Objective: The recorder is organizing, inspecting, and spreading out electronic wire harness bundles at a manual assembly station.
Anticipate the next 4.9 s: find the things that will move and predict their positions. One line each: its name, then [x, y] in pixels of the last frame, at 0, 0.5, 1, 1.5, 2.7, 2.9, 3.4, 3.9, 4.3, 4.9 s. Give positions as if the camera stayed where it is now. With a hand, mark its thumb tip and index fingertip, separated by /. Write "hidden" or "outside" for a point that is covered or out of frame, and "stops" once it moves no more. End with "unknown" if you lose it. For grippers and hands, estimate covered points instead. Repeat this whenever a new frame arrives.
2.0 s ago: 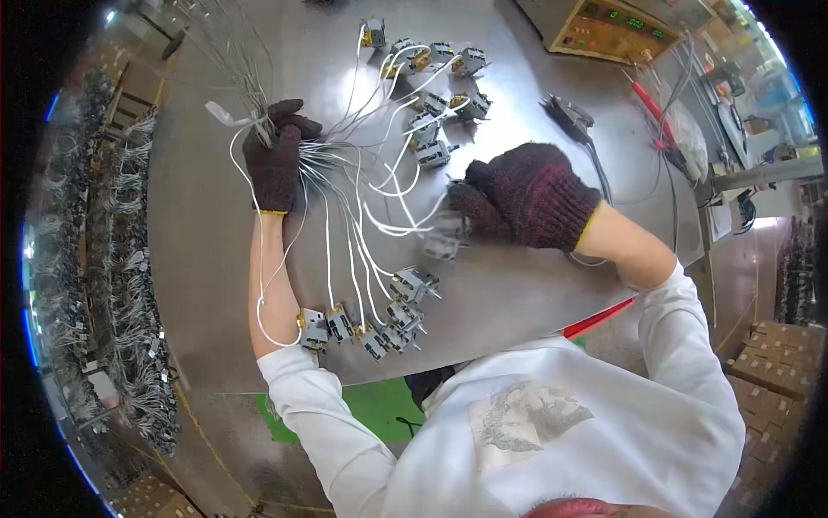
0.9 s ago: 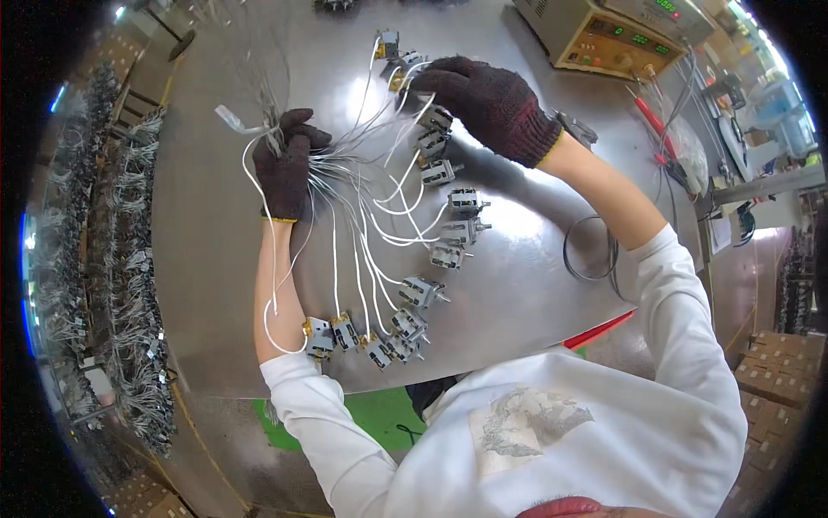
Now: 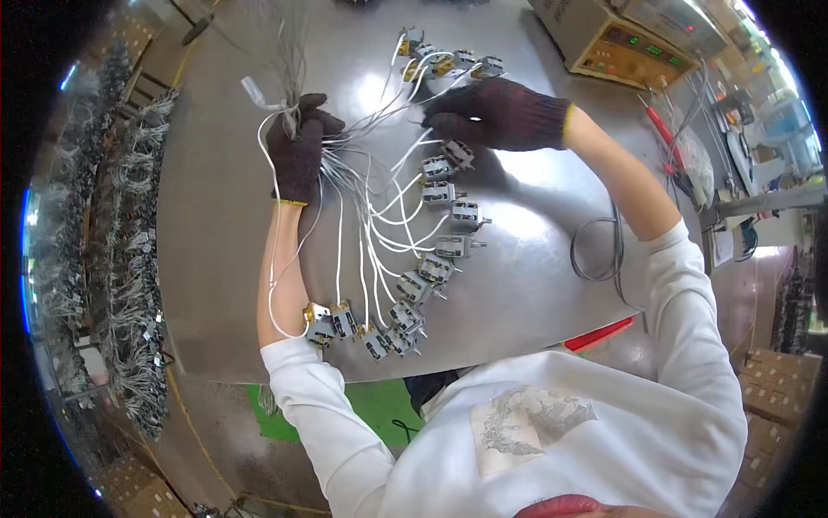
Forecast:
left hand: [314, 125]/[323, 101] [314, 123]/[323, 101] [316, 124]/[326, 101] [313, 118]/[324, 101] [311, 118]/[320, 99] [324, 117]/[332, 96] [328, 117]/[336, 99] [323, 121]/[334, 100] [328, 119]/[337, 98] [330, 120]/[339, 100]
right hand: [441, 129]/[430, 120] [400, 119]/[401, 129] [478, 86]/[474, 56] [488, 118]/[490, 98] [448, 100]/[443, 82] [467, 110]/[462, 98] [438, 101]/[426, 93] [432, 118]/[416, 108] [452, 80]/[450, 71] [458, 64]/[440, 41]

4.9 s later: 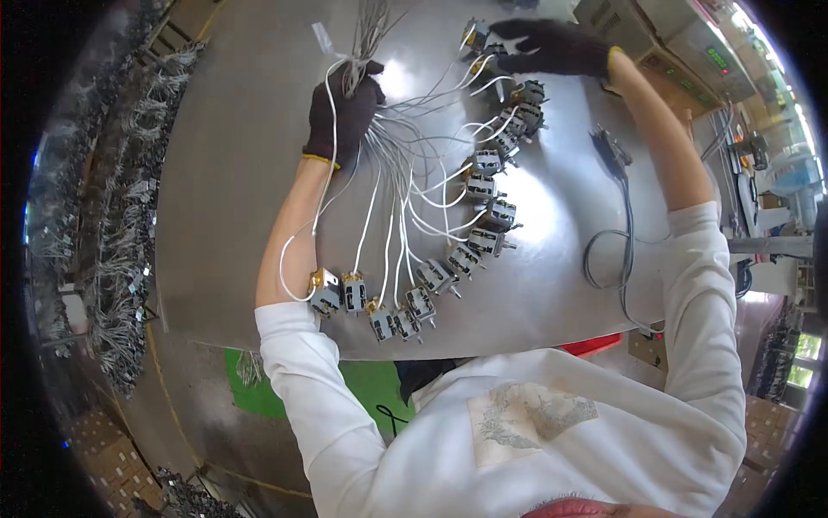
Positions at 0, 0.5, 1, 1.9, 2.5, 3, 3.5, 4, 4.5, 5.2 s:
wire harness bundle with gray switches: [406, 174] [402, 176] [438, 162] [413, 175] [393, 198] [427, 182] [443, 170] [427, 183] stops
left hand: [366, 89]/[379, 71] [369, 94]/[380, 80] [400, 85]/[401, 75] [383, 98]/[392, 90] [349, 191]/[345, 151] [414, 168]/[445, 135] [436, 153]/[479, 124] [430, 170]/[476, 151] [429, 189]/[478, 150] [442, 171]/[482, 151]
right hand: [503, 60]/[489, 34] [505, 86]/[513, 75] [531, 57]/[514, 37] [516, 87]/[501, 72] [506, 91]/[492, 75] [487, 107]/[473, 92] [514, 121]/[502, 113] [554, 138]/[549, 113] [590, 164]/[597, 132] [591, 160]/[595, 141]

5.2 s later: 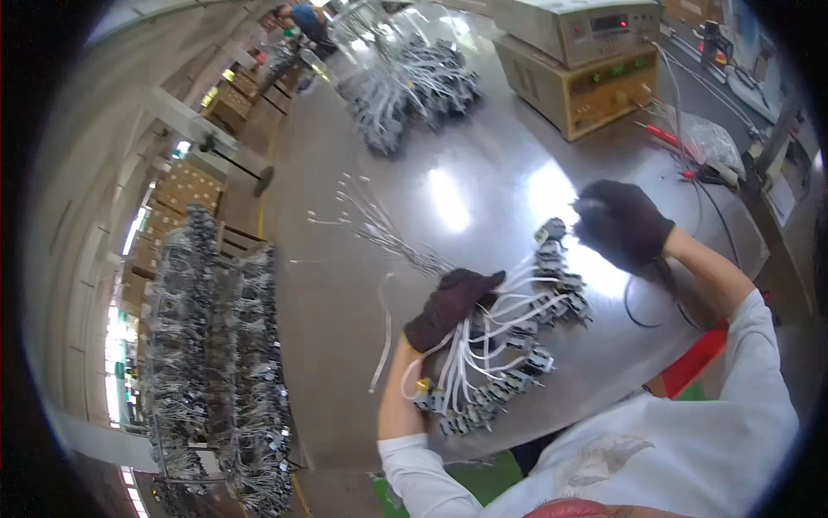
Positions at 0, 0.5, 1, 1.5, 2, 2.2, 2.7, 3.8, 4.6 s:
gray test probe with cable: [600, 214] [593, 211] [586, 208] [588, 206] [589, 201] [594, 201] [586, 210] [592, 212] [573, 233]
right hand: [586, 221]/[584, 199] [583, 218]/[576, 207] [582, 220]/[570, 205] [586, 220]/[572, 202] [585, 212]/[571, 198] [587, 208]/[575, 196] [582, 221]/[569, 203] [589, 219]/[572, 203] [576, 252]/[556, 242]

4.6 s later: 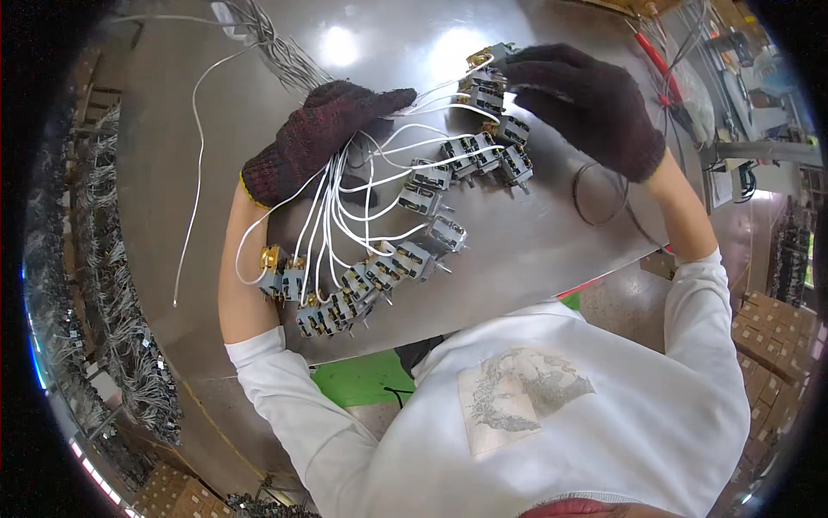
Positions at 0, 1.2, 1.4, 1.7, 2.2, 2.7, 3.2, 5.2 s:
wire harness bundle with gray switches: [356, 162] [355, 162] [356, 161] [354, 160] [354, 160] [362, 147] [372, 146] [373, 143]
gray test probe with cable: [537, 75] [534, 98] [530, 97] [528, 91] [551, 117] [550, 79] [547, 87] [486, 78]
left hand: [362, 128]/[407, 95] [360, 126]/[407, 91] [359, 126]/[405, 91] [361, 123]/[403, 88] [357, 124]/[398, 87] [359, 109]/[396, 67] [362, 105]/[401, 58] [355, 102]/[384, 49]
right hand: [527, 101]/[506, 77] [534, 121]/[516, 98] [536, 119]/[515, 98] [537, 112]/[513, 92] [545, 136]/[534, 110] [548, 98]/[539, 74] [555, 100]/[528, 82] [489, 96]/[465, 74]

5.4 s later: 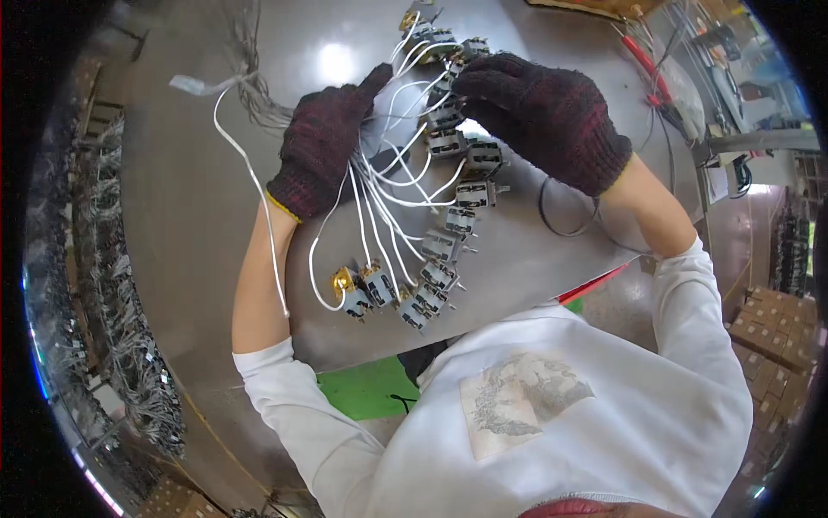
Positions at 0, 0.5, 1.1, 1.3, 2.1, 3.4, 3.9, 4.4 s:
wire harness bundle with gray switches: [373, 158] [365, 158] [363, 159] [363, 156] [365, 155] [369, 145] [358, 133] [360, 127]
gray test probe with cable: [485, 93] [481, 113] [480, 137] [479, 138] [534, 149] [526, 145] [517, 134] [497, 150]
left hand: [360, 120]/[384, 66] [351, 118]/[381, 70] [353, 116]/[381, 69] [353, 116]/[381, 69] [349, 114]/[384, 68] [366, 128]/[381, 67] [368, 124]/[361, 55] [362, 116]/[355, 48]
right hand: [483, 114]/[467, 92] [482, 126]/[460, 107] [482, 151]/[459, 137] [487, 149]/[459, 139] [529, 166]/[510, 144] [528, 156]/[504, 140] [514, 154]/[493, 133] [506, 164]/[481, 150]

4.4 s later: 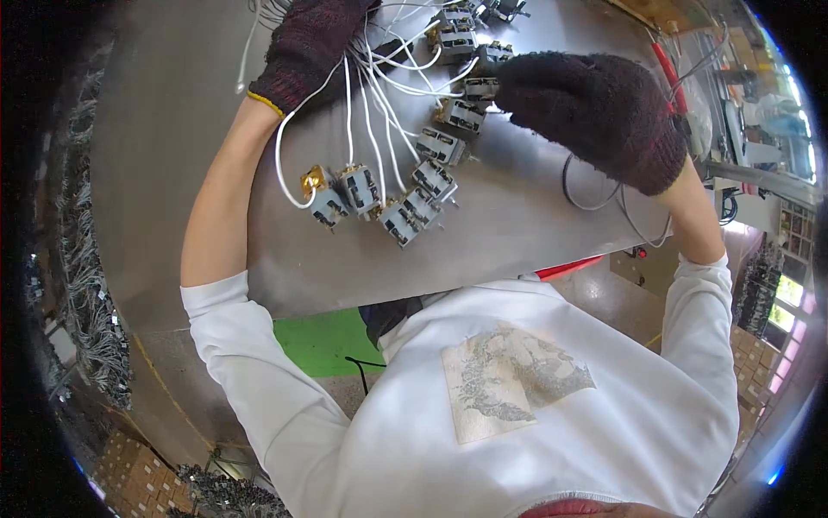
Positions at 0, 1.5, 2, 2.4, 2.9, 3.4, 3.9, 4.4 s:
wire harness bundle with gray switches: [373, 49] [370, 33] [372, 33] [371, 29] [369, 31] [366, 33] [366, 24] [366, 11]
gray test probe with cable: [524, 97] [488, 56] [528, 78] [523, 82] [532, 119] [523, 143] [527, 119] [524, 92]
left hand: [378, 39]/outside [343, 23]/outside [332, 15]/outside [337, 19]/outside [332, 18]/outside [343, 23]/outside [309, 68]/outside [395, 121]/[413, 44]
right hand: [530, 115]/[507, 93] [502, 74]/[475, 56] [522, 90]/[507, 70] [527, 100]/[506, 78] [525, 133]/[509, 109] [516, 159]/[504, 129] [524, 140]/[507, 113] [521, 114]/[506, 86]

